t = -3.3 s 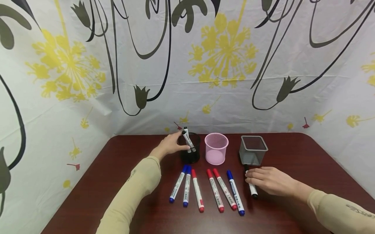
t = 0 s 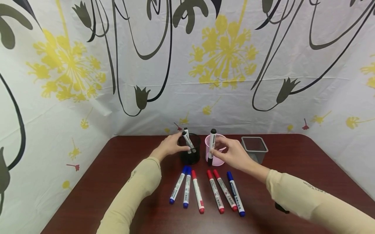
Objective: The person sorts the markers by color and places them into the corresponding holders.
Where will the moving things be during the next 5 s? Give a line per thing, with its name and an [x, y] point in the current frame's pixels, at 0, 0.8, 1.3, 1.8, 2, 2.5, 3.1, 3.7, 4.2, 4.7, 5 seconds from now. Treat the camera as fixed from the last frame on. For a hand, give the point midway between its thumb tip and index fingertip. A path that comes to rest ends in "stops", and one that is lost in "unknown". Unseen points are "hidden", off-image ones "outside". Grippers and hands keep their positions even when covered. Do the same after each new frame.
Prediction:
black-capped white marker: [212, 146] [204, 135] [200, 126] [195, 121] [194, 123] [193, 134] [188, 145] stops
right hand: [214, 149] [207, 136] [203, 127] [198, 122] [196, 124] [196, 134] [200, 132] [222, 134] [235, 135] [238, 137] [233, 138]

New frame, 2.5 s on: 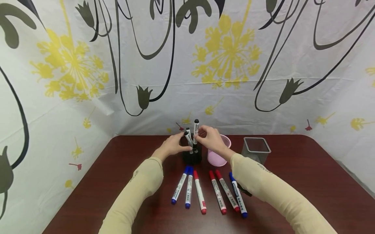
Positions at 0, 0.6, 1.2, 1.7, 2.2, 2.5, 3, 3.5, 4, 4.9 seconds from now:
black-capped white marker: [196, 135] [191, 145] stops
left hand: [192, 140] [192, 140] [191, 139] [185, 137] [204, 163] [210, 186] [206, 198] [206, 203] [207, 204] [214, 201]
right hand: [198, 134] [203, 132] [225, 134] [238, 136] [241, 138] [236, 139] [228, 141] stops

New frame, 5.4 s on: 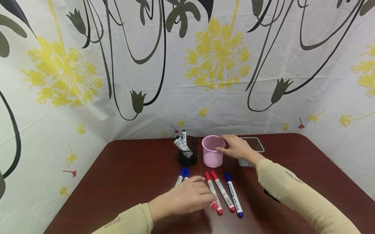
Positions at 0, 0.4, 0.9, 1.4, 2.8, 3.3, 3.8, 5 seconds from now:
red-capped white marker: [204, 195] [208, 198] [210, 199] [213, 198] [211, 163] [209, 155] [208, 144] [212, 128]
left hand: [216, 201] [220, 204] [222, 200] [224, 195] [219, 155] [216, 145] [214, 134] [217, 118]

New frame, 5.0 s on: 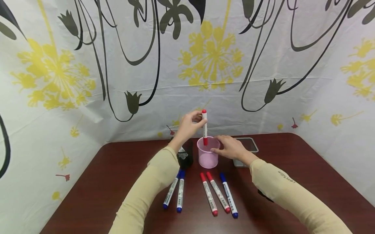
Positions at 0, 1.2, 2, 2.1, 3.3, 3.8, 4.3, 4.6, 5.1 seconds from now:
red-capped white marker: [205, 127] [209, 151] stops
left hand: [210, 118] [208, 131] [210, 155] [211, 160] [213, 202] [214, 202] [215, 202] [215, 204] [219, 204]

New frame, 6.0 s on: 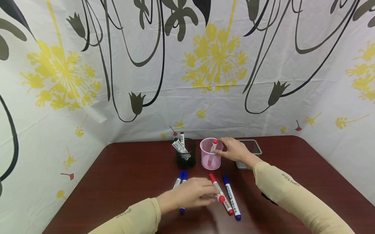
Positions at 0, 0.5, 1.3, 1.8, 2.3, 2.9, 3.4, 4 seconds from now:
red-capped white marker: [211, 196] [208, 182] [205, 166] [202, 154] [202, 146] [201, 140] [203, 135] [205, 130]
left hand: [220, 198] [216, 181] [212, 161] [209, 149] [207, 140] [206, 133] [208, 128] [210, 123]

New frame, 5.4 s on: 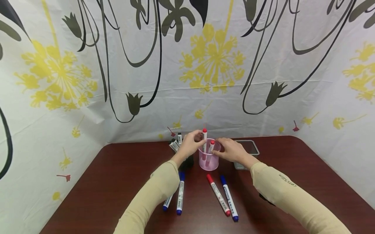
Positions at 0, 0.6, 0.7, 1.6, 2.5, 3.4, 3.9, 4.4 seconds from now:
left hand: [210, 137] [209, 141] [208, 139] [216, 158] [225, 195] [227, 203] stops

